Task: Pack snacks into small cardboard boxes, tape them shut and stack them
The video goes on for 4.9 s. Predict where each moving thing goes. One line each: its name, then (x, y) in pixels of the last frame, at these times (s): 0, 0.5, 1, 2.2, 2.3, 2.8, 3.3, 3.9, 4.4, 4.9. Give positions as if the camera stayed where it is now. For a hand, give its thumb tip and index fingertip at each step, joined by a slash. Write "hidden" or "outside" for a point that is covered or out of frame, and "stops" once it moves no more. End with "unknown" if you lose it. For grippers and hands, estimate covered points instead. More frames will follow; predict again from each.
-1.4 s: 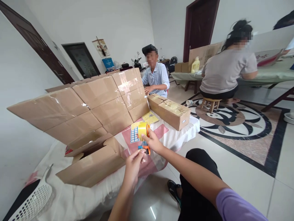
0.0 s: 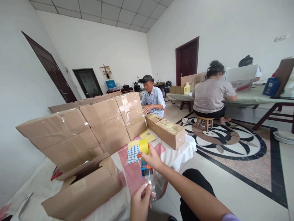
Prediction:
tape dispenser with yellow roll: (146, 157) (147, 155) (155, 151) (156, 150) (156, 150) (156, 150) (156, 150) (156, 150) (156, 150) hidden
small cardboard box: (85, 189) (85, 189) (85, 189) (85, 189) (85, 189) (92, 186) (94, 188) (94, 187) (87, 188) (148, 170)
strip of clear tape: (148, 179) (149, 179) (132, 187) (120, 181) (121, 182) (105, 184) (83, 178) (86, 179) (85, 181) (143, 157)
left hand: (152, 184)/(153, 191) (151, 180)/(153, 185) (134, 184)/(135, 183) (118, 182)/(111, 173) (109, 182)/(104, 175) (85, 175)/(79, 165) (87, 194)/(78, 173) (84, 196)/(90, 182) (84, 201)/(89, 186) (93, 200)/(86, 189)
right hand: (138, 152)/(143, 148) (142, 146)/(146, 144) (156, 134)/(152, 139) (126, 176)/(124, 180) (127, 172)/(126, 175) (106, 175)/(108, 180) (84, 172)/(86, 174) (99, 164)/(101, 159) unknown

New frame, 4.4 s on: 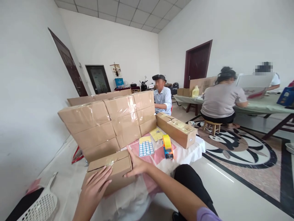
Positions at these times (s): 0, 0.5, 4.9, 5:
small cardboard box: (109, 172) (167, 161) (187, 134) (187, 134)
red snack packet: (77, 156) (77, 156) (47, 156) (29, 155)
strip of clear tape: (109, 165) (166, 148) hidden hidden
left hand: (110, 181)/(113, 170) (120, 180)/(118, 169) (44, 160)/(38, 165) (25, 165)/(14, 174)

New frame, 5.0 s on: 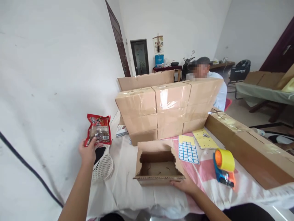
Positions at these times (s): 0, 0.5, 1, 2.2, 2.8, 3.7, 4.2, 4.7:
small cardboard box: (158, 166) (154, 170) (161, 178) (161, 177) (161, 175) (161, 175) (159, 170) (161, 173)
red snack packet: (98, 130) (158, 161) (154, 146) (167, 176) hidden hidden hidden hidden
left hand: (97, 136)/(92, 139) (144, 160)/(143, 156) (138, 152)/(131, 146) (140, 171)/(136, 165) (142, 177)/(140, 159) (162, 180)/(156, 161) (159, 171)/(159, 155) (162, 173)/(161, 157)
right hand: (171, 181)/(176, 155) (170, 186)/(176, 156) (176, 176)/(167, 163) (193, 170)/(188, 158) (177, 168)/(178, 149) (200, 163)/(198, 152) (240, 166)/(242, 158) (231, 163)/(228, 161)

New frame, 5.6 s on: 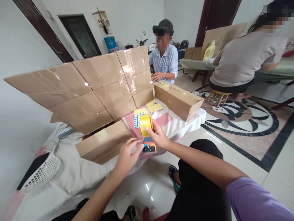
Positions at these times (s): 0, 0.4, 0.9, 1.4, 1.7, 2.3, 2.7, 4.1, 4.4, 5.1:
tape dispenser with yellow roll: (147, 134) (146, 128) (155, 126) (164, 117) (159, 120) stops
small cardboard box: (105, 142) (105, 142) (105, 142) (105, 142) (105, 142) (105, 142) (107, 142) (113, 144) (178, 125) (198, 111)
strip of clear tape: hidden hidden (154, 149) (141, 147) (135, 150) (135, 153) (122, 148) (113, 136) (176, 113) (199, 102)
left hand: (141, 144)/(143, 142) (148, 140)/(149, 143) (154, 149)/(154, 155) (139, 143)/(141, 142) (136, 142)/(137, 140) (137, 153)/(136, 146) (97, 135)/(95, 128) (106, 151)/(112, 142) (105, 148)/(107, 141) (117, 144)/(122, 142)
right hand: (146, 126)/(145, 125) (152, 120)/(148, 126) (160, 111)/(156, 119) (168, 104)/(165, 110) (155, 110)/(157, 112) (139, 148)/(137, 152) (123, 145)/(124, 149) (131, 160)/(128, 128) (194, 146)/(209, 116) (201, 120)/(214, 106)

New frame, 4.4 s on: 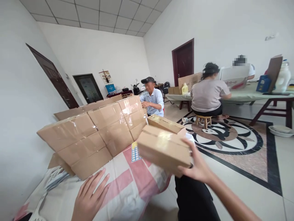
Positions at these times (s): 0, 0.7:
small cardboard box: (164, 150) (182, 137)
strip of clear tape: (162, 142) (181, 129)
left hand: (107, 186)/(110, 176) (116, 181)/(121, 178)
right hand: (180, 167)/(183, 141) (187, 144)/(193, 132)

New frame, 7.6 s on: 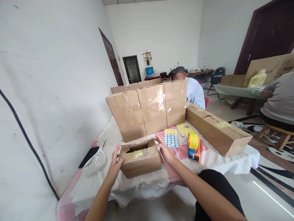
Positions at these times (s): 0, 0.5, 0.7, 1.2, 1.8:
tape dispenser with yellow roll: (194, 147) (194, 147) (194, 147) (193, 148) (185, 150)
left hand: (122, 155)/(118, 144) (142, 161)/(141, 151) (142, 160)/(140, 150) (146, 155)/(145, 153) (187, 158)/(187, 164)
right hand: (156, 145)/(152, 136) (158, 149)/(152, 144) (177, 144)/(175, 135) (193, 143)/(191, 141) (193, 146)/(189, 152)

